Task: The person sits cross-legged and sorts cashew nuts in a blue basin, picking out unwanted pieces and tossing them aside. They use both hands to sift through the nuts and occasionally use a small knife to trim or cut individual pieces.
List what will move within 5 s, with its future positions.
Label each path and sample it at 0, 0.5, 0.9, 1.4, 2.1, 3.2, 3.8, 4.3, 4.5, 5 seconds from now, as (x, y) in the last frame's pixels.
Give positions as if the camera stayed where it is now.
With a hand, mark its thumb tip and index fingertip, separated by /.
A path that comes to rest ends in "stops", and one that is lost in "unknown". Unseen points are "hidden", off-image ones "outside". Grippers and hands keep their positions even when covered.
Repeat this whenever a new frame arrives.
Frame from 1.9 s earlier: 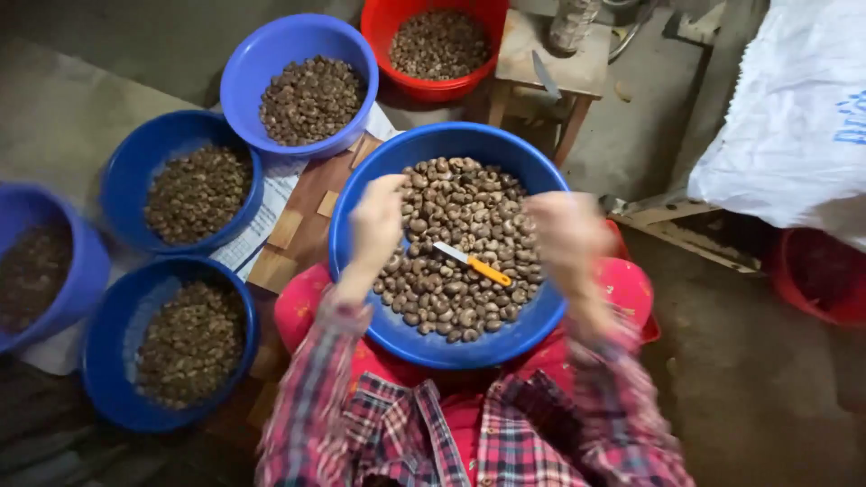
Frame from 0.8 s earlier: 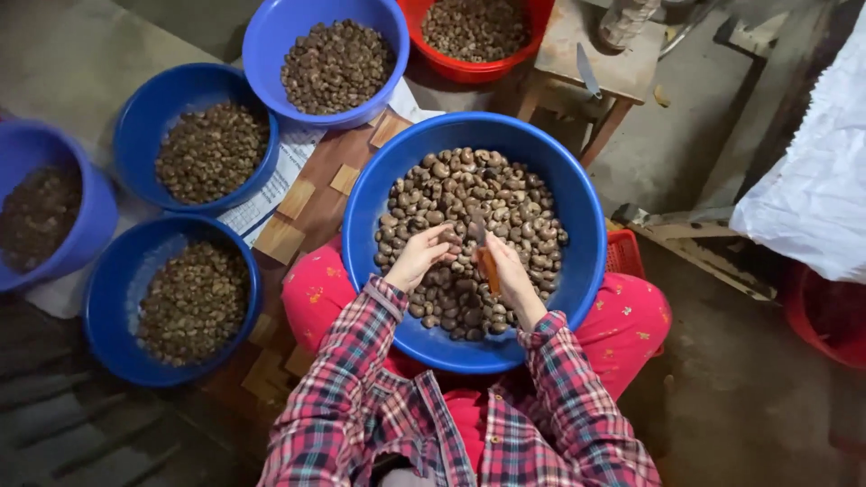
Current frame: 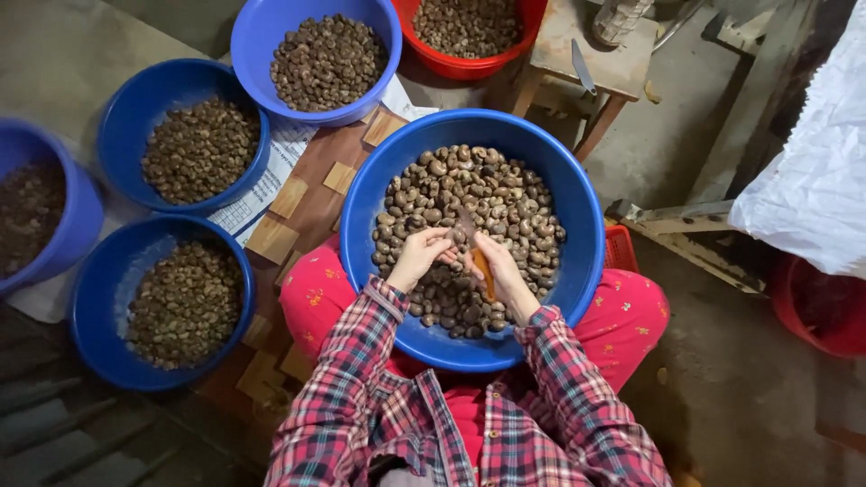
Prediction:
small knife with orange handle: (478, 254) (474, 263) (478, 252) (479, 257) (478, 256) (470, 263) (468, 262) (468, 258) (460, 258) hidden
cashew nut: (456, 235) (456, 233) (458, 234) (455, 231) (455, 236) (451, 230) (451, 231) (448, 230) (447, 231) (436, 233)
left hand: (449, 240)/(450, 228) (451, 241)/(451, 229) (451, 239)/(454, 228) (451, 233)/(454, 220) (447, 238)/(448, 229) (443, 232)/(449, 220) (442, 232)/(448, 220) (445, 237)/(445, 217) (446, 242)/(445, 220) (438, 247)/(434, 216)
right hand: (478, 231)/(464, 227) (469, 239)/(462, 227) (477, 229)/(467, 224) (480, 239)/(474, 223) (480, 238)/(471, 228) (466, 236)/(463, 216) (467, 239)/(464, 218) (471, 239)/(462, 227) (464, 244)/(459, 227) (458, 259)/(442, 230)

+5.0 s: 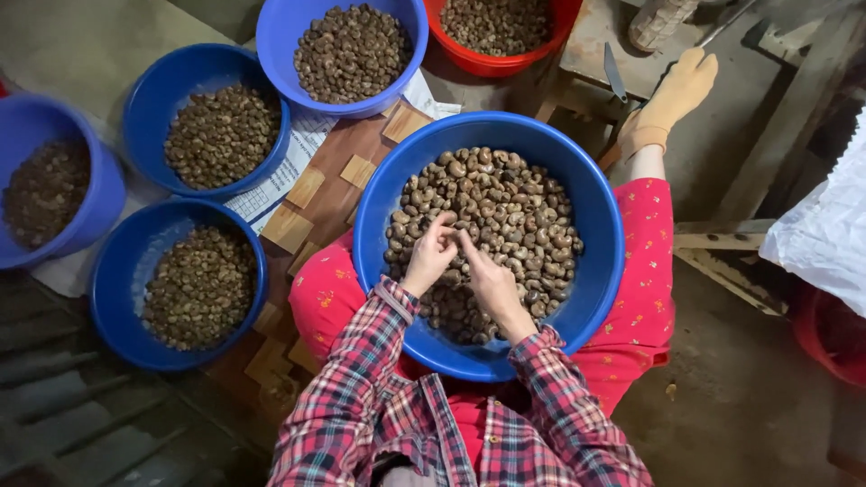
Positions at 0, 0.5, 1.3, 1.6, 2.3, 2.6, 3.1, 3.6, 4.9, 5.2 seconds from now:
left hand: (454, 246)/(451, 215) (451, 246)/(438, 207) (451, 246)/(443, 206) (451, 247)/(448, 211) (455, 247)/(454, 222) (448, 248)/(455, 224) (458, 247)/(459, 231) (460, 242)/(461, 227) stops
right hand: (473, 260)/(460, 230) (474, 263)/(457, 232) (472, 263)/(457, 236) (477, 261)/(466, 231) (483, 256)/(473, 230) (481, 260)/(465, 235) (486, 260)/(468, 236) (483, 258)/(471, 234) (489, 261)/(472, 236) (495, 261)/(480, 232)

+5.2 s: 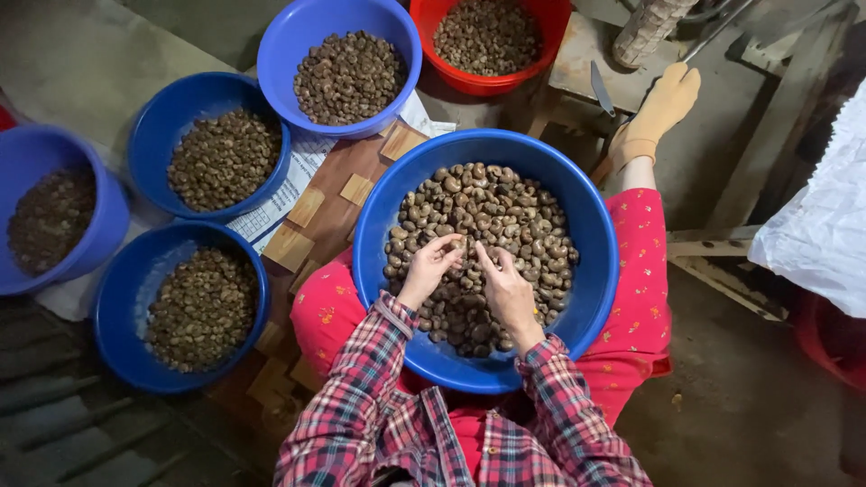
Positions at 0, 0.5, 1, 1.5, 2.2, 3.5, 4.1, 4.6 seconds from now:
left hand: (461, 252)/(460, 237) (458, 256)/(460, 238) (456, 254)/(457, 239) (456, 258)/(457, 236) (449, 258)/(446, 223) (454, 259)/(447, 234) (450, 260)/(445, 227) (447, 256)/(438, 220)
right hand: (492, 273)/(477, 245) (483, 275)/(464, 249) (477, 273)/(463, 248) stops

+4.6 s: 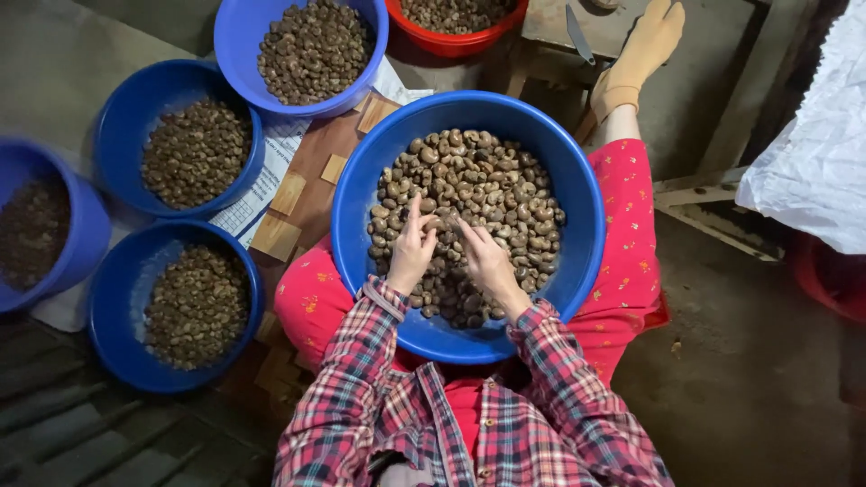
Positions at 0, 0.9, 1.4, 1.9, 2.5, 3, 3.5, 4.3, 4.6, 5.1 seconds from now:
small knife with orange handle: hidden hidden hidden (461, 239) (674, 320) (669, 236) (463, 227) (471, 229) (482, 223) (460, 234)
left hand: (431, 231)/(416, 194) (431, 230)/(410, 195) (434, 229)/(415, 194) (447, 243)/(423, 197) (485, 185)/(477, 156) (447, 232)/(450, 221) (415, 206)/(428, 199) (422, 212)/(428, 206) (418, 211)/(420, 202) (435, 221)/(434, 204)
right hand: (463, 243)/(455, 220) (459, 241)/(454, 216) (461, 238)/(456, 213) (447, 249)/(455, 222) (671, 303)/(678, 313) (656, 243)/(660, 226) (463, 206)/(451, 207) (476, 207)/(465, 201) (491, 200)/(478, 195) (461, 216)/(455, 206)

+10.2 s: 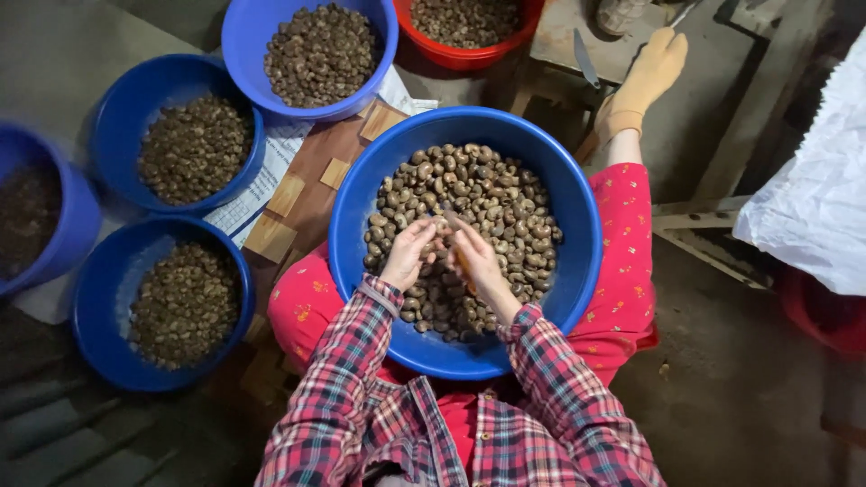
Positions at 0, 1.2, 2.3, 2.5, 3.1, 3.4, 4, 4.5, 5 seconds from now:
small knife with orange handle: (457, 243) (461, 242) (592, 62) (594, 64) (604, 66) stops
left hand: (433, 225)/(438, 221) (435, 223)/(435, 220) (420, 219)/(431, 219) (429, 225)/(434, 223) (461, 239)/(454, 223) (500, 215)/(500, 186) (443, 296)/(450, 283) (451, 222)/(451, 215) (431, 213)/(434, 195)
right hand: (458, 231)/(453, 217) (466, 227)/(460, 213) (581, 52)/(606, 48) (604, 50)/(624, 42) (462, 241)/(448, 217) (566, 172)/(560, 171) (498, 200)/(497, 201) (477, 208)/(471, 200) (531, 195)/(529, 188)

